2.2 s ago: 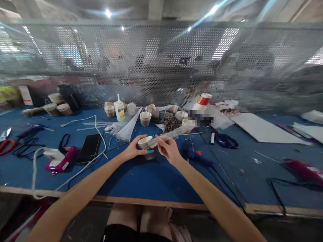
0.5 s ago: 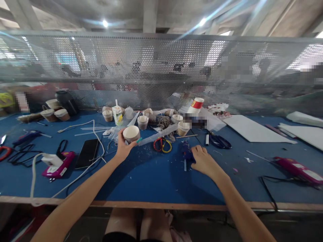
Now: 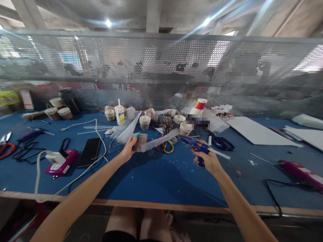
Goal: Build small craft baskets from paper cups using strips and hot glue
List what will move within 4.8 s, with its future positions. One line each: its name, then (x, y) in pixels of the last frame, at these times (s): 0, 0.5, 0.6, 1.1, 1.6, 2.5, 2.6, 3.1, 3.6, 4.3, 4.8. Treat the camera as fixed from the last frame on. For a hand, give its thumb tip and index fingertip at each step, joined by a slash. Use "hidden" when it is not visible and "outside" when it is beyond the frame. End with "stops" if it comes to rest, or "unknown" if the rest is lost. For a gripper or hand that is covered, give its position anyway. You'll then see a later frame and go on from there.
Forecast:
twine-wrapped paper cup: (140, 143) (144, 144) (146, 146) stops
translucent white mesh strip: (159, 141) (160, 149) (160, 150) (162, 148) (168, 144) stops
blue hot glue gun: (196, 145) (178, 144) (178, 145) (176, 151) (174, 151) (173, 151) (173, 151) (174, 151) (175, 150) (175, 150) (173, 152)
left hand: (153, 135)/(155, 134) (165, 153)/(157, 136) (166, 151)/(160, 141) (166, 154)/(161, 140) (167, 154)/(164, 141) (166, 152)/(163, 142) stops
right hand: (210, 149)/(209, 144) (183, 147)/(186, 147) (183, 149)/(186, 147) (182, 152)/(186, 155) (182, 153)/(187, 157) (181, 154)/(187, 158) (181, 154)/(187, 158) (182, 154)/(189, 158) (182, 151)/(184, 154) (183, 153)/(188, 157) (183, 156)/(189, 158)

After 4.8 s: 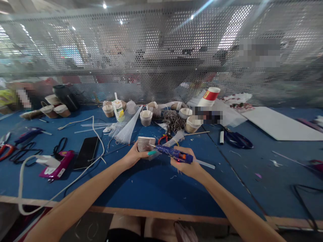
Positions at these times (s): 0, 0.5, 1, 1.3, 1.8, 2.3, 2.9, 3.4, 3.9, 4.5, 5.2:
left hand: (168, 152)/(166, 141) (168, 154)/(167, 142) (168, 153)/(171, 146) (167, 153)/(170, 146) (167, 154)/(170, 147) (166, 152)/(169, 146) (166, 152)/(170, 145) (169, 158)/(173, 144) (169, 155)/(169, 140) stops
right hand: (187, 157)/(194, 160) (187, 153)/(189, 156) (186, 155)/(190, 158) (187, 153)/(189, 157) (188, 153)/(190, 157) (187, 156)/(191, 160) (186, 157)/(191, 160) (186, 155)/(188, 159) (186, 156)/(192, 159) stops

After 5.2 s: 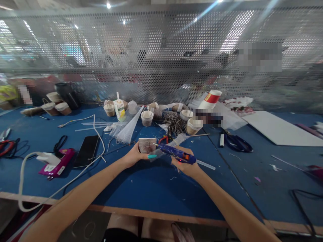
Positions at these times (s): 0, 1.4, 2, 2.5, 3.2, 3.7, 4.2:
translucent white mesh strip: (171, 145) (174, 145) (173, 145) (161, 150) (165, 146) (161, 148) (165, 144)
blue hot glue gun: (178, 154) (178, 154) (174, 156) (183, 145) (197, 151) (208, 157) (208, 157)
left hand: (169, 156)/(170, 141) (168, 160)/(172, 145) (168, 160)/(173, 145) (167, 153)/(168, 141) (166, 150)/(165, 139) (164, 147)/(157, 128) (169, 157)/(163, 136)
right hand: (188, 156)/(193, 160) (185, 157)/(187, 158) (184, 159)/(188, 161) (196, 145)/(202, 146) (205, 150)/(209, 139) (179, 145)/(183, 149) (190, 144)/(194, 153)

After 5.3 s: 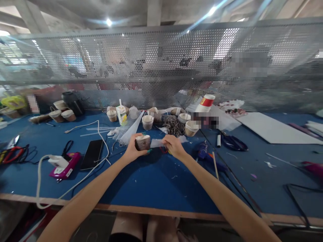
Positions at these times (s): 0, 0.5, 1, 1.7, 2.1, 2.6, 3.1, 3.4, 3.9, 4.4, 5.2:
twine-wrapped paper cup: (143, 143) (146, 147) (147, 150) stops
translucent white mesh strip: (159, 143) (157, 145) (157, 144) (158, 143) (159, 142) (165, 142) (162, 143) (159, 144) (159, 144) (159, 144) (168, 141)
left hand: (164, 151)/(158, 135) (166, 155)/(162, 138) (158, 142)/(161, 140) (159, 143)/(161, 142) (159, 142)/(161, 140) (158, 142)/(161, 141) (158, 143)/(160, 143) (159, 144)/(160, 143) (162, 145)/(161, 143) (164, 145)/(160, 144) (161, 142)/(161, 140)
right hand: (180, 140)/(180, 145) (174, 141)/(177, 147) (173, 141)/(176, 145) (173, 140)/(176, 145) (173, 147)/(171, 136) (170, 156)/(166, 143) (169, 154)/(169, 144) (172, 150)/(169, 149) (172, 150)/(168, 149) (172, 149)/(166, 148) (172, 151)/(172, 137)

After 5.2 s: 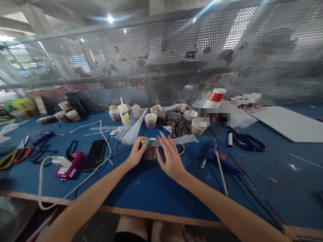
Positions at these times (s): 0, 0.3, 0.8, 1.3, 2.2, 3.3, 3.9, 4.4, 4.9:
twine-wrapped paper cup: (150, 150) (150, 150) (149, 151) (149, 151) (147, 152) (151, 154) (152, 158) (154, 154) (153, 151)
translucent white mesh strip: (171, 141) (169, 141) (169, 140) (168, 141) (167, 141) (158, 152) stops
left hand: (163, 142)/(164, 140) (164, 142)/(164, 140) (163, 145)/(162, 145) (164, 144)/(165, 144) (165, 145)/(165, 140) (166, 152)/(162, 148) (161, 151)/(161, 148) (165, 145)/(168, 143) (174, 163)/(175, 146)
right hand: (175, 151)/(174, 137) (166, 159)/(171, 139) (161, 165)/(171, 141) (158, 169)/(170, 143) (159, 167)/(168, 142) (177, 152)/(180, 151) (179, 150)/(182, 154) (180, 151)/(184, 157) (179, 150)/(180, 156)

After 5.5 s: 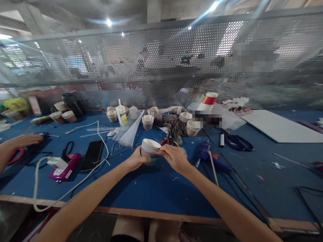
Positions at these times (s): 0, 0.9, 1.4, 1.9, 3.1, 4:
left hand: (169, 160)/(170, 145) (165, 160)/(170, 147) (164, 162)/(171, 152) (170, 162)/(174, 152) (167, 159)/(171, 147) (171, 160)/(173, 149)

